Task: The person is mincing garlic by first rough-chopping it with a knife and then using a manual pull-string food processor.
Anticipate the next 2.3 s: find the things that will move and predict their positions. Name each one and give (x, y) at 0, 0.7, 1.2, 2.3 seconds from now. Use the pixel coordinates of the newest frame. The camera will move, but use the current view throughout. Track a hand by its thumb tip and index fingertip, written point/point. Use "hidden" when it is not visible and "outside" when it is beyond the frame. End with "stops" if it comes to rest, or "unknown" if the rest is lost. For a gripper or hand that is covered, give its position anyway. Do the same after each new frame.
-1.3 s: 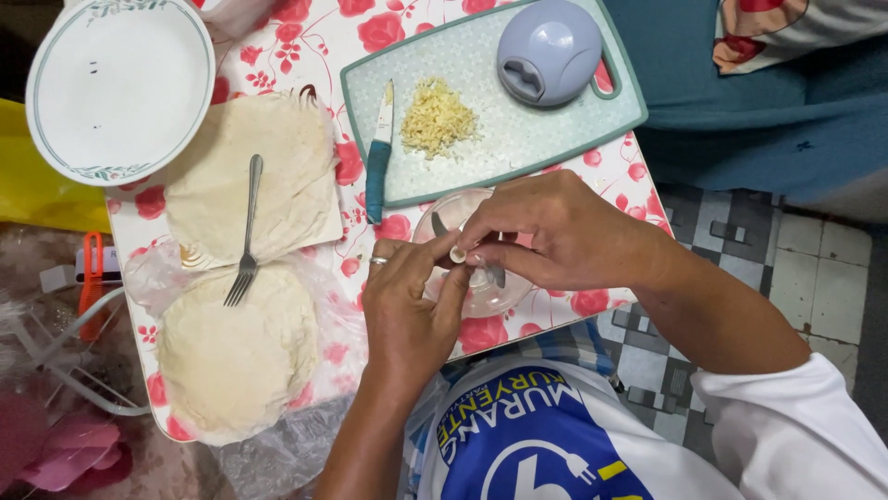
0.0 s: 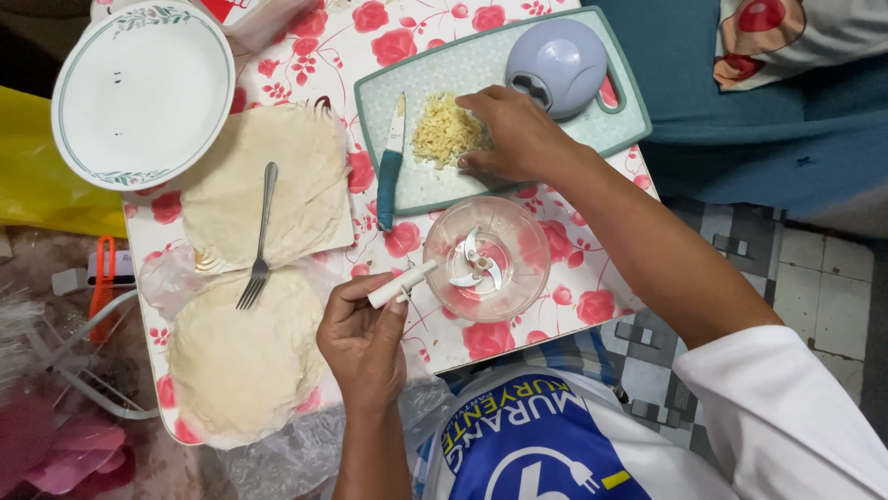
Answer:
white chopper blade shaft: (401, 285) (372, 217) (408, 183) (418, 182)
left hand: (401, 298)/(385, 278) (373, 225)/(361, 213) (409, 188)/(406, 174) (300, 201)/(289, 187)

